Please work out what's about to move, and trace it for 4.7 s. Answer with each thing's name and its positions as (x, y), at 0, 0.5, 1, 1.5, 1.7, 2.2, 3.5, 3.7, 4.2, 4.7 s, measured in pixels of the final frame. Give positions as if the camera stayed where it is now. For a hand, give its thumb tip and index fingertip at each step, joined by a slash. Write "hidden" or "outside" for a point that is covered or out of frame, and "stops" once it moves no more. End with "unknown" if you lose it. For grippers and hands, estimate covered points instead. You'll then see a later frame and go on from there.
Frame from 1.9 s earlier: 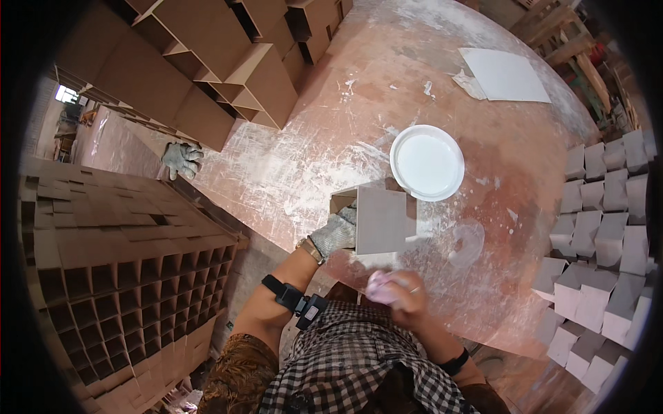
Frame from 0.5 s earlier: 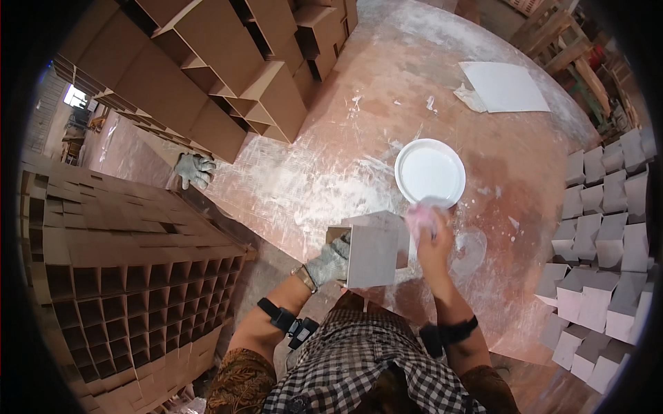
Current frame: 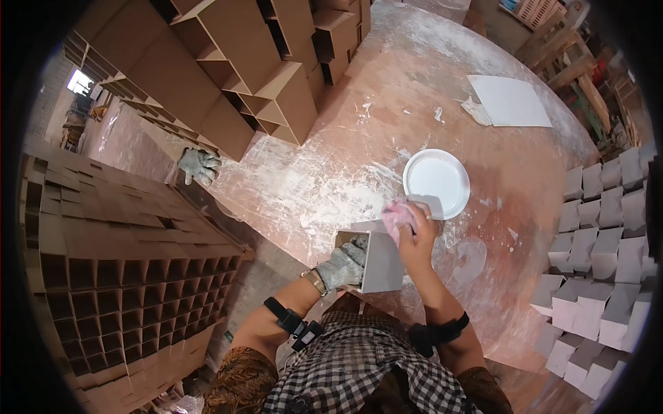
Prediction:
small open wooden box, painted white: (371, 261) (380, 248) (376, 235) stops
pink cloth painting pad: (398, 219) (376, 305) (430, 275) (403, 262) (410, 227) (409, 261) (432, 222) (391, 239) (408, 211) (379, 266)
left hand: (373, 272)/(378, 249) (379, 260)/(386, 244) (372, 242)/(376, 226) (374, 246)/(377, 235) (376, 247)/(379, 237) (374, 247)/(377, 237) (375, 244)/(377, 237) (376, 244)/(377, 236) (377, 243)/(377, 235) (373, 247)/(374, 242)
right hand: (403, 223)/(401, 203) (384, 305)/(376, 297) (452, 267)/(434, 257) (408, 256)/(408, 242) (409, 232)/(409, 219) (411, 264)/(410, 252) (431, 227)/(429, 214) (395, 244)/(395, 227) (417, 217)/(412, 200) (382, 272)/(372, 270)

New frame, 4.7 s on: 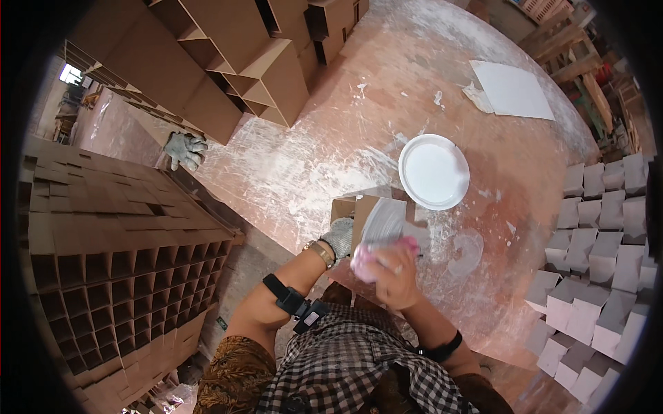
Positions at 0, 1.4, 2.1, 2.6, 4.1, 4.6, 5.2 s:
pink cloth painting pad: (373, 260) (375, 254) (401, 222) (384, 260) (376, 286) (421, 207) (416, 204)
left hand: (367, 236)/(368, 230) (378, 236)/(373, 224) (369, 232)/(370, 224) (379, 237)/(373, 226) (378, 241)/(378, 221) (378, 239)/(377, 218) (369, 252)/(371, 230)
right hand: (376, 266)/(365, 264) (384, 256)/(377, 248) (410, 232)/(407, 217) (386, 260)/(384, 249) (383, 294)/(376, 288) (429, 215)/(428, 197) (421, 219)/(420, 201)

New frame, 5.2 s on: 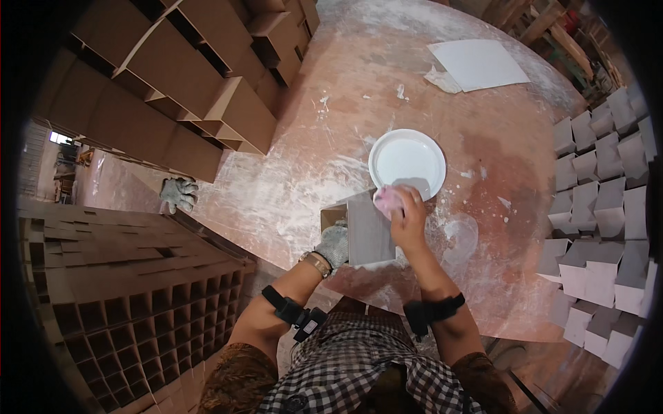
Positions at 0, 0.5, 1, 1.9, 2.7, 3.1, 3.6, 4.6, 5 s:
pink cloth painting pad: (387, 202) (355, 211) (409, 276) (392, 264) (397, 212) (398, 216) (387, 216) (359, 247) (360, 277)
left hand: (360, 258)/(359, 236) (363, 248)/(365, 233) (353, 236)/(359, 218) (370, 235)/(369, 221) (369, 242)/(366, 223) (367, 242)/(365, 223) (364, 239)/(365, 223) (369, 238)/(367, 222) (371, 241)/(368, 229)
right hand: (397, 216)/(390, 198) (365, 220)/(354, 206) (411, 281)/(408, 266) (396, 270)/(391, 256) (401, 223)/(400, 210) (402, 229)/(398, 214) (388, 236)/(384, 217) (368, 250)/(358, 232) (367, 271)/(359, 257)

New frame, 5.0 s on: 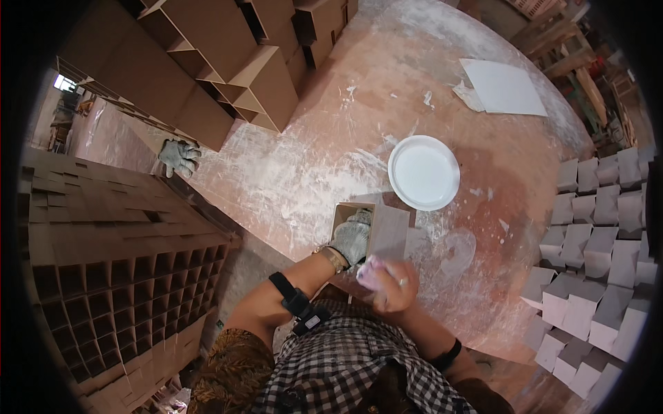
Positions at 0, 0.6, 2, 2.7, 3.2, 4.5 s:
small open wooden box, painted white: (373, 232) (369, 232) (364, 234) (369, 226) (355, 226) (353, 236)
pink cloth painting pad: (371, 274) (399, 206) (388, 230) (369, 261) (427, 283) (385, 294)
left hand: (374, 238)/(372, 226) (375, 235)/(375, 219) (372, 235)/(374, 221) (374, 231)/(375, 217) (356, 234)/(364, 223) (352, 242)/(359, 223)
right hand: (378, 270)/(374, 255) (406, 213)/(403, 195) (396, 239)/(394, 226) (374, 265)/(367, 255) (445, 276)/(439, 264) (397, 294)/(394, 280)

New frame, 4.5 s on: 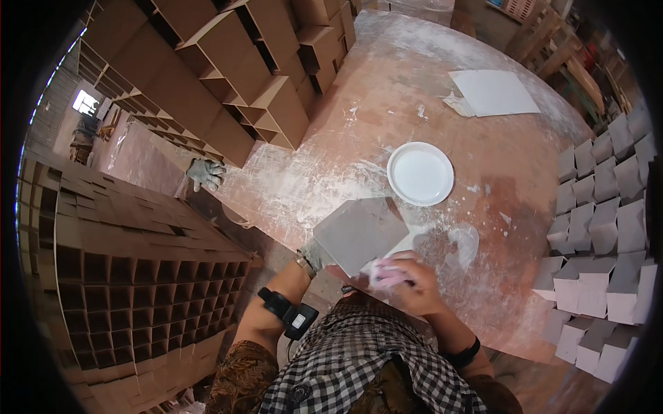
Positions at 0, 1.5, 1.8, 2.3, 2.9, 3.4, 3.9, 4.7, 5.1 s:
small open wooden box, painted white: (359, 235) (373, 217) (375, 216) (355, 221) (357, 227) (361, 224) (368, 226) (375, 220) (358, 227)
pink cloth painting pad: (384, 274) (381, 183) (375, 269) (417, 254) (368, 203) (410, 243) (335, 214) (334, 221) (401, 222)
left hand: (358, 240)/(365, 224) (383, 222)/(380, 213) (382, 221)/(377, 211) (365, 232)/(358, 225) (360, 264)/(362, 247) (371, 257)/(363, 250) (380, 253)/(386, 239) (373, 264)/(380, 245) (352, 265)/(358, 243)
right hand: (395, 274)/(391, 260) (387, 194)/(379, 176) (390, 270)/(378, 259) (422, 242)/(421, 233) (378, 211)/(368, 197) (405, 233)/(405, 219) (340, 217)/(337, 210) (342, 225)/(334, 217) (400, 212)/(396, 199)

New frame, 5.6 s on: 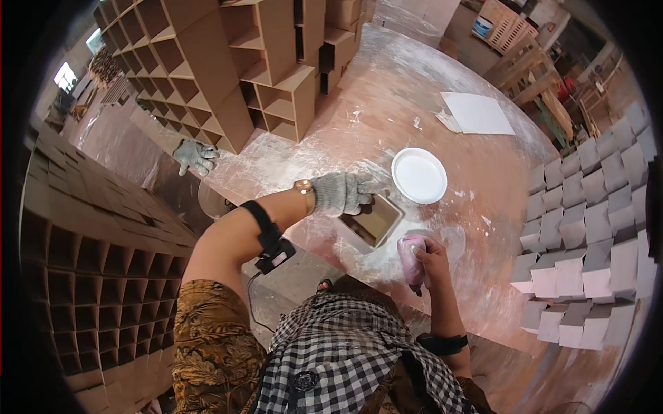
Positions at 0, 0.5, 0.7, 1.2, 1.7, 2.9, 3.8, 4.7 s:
small open wooden box, painted white: (369, 220) (365, 215) (361, 215) (361, 216) (362, 217) (485, 260) hidden hidden
pink cloth painting pad: (411, 259) (395, 209) (375, 232) (376, 231) (365, 251) (520, 265) (493, 361) (491, 377)
left hand: (352, 209)/(361, 208) (349, 241)/(351, 233) (345, 244)/(347, 235) (348, 244)/(348, 235) (351, 246)/(349, 234) (469, 269)/(462, 263) unknown
right hand: (414, 250)/(411, 238) (400, 217)/(399, 204) (380, 240)/(373, 226) (379, 238)/(379, 225) (373, 257)/(368, 245) (514, 272)/(527, 256) (498, 357)/(502, 352) (498, 375)/(494, 376)

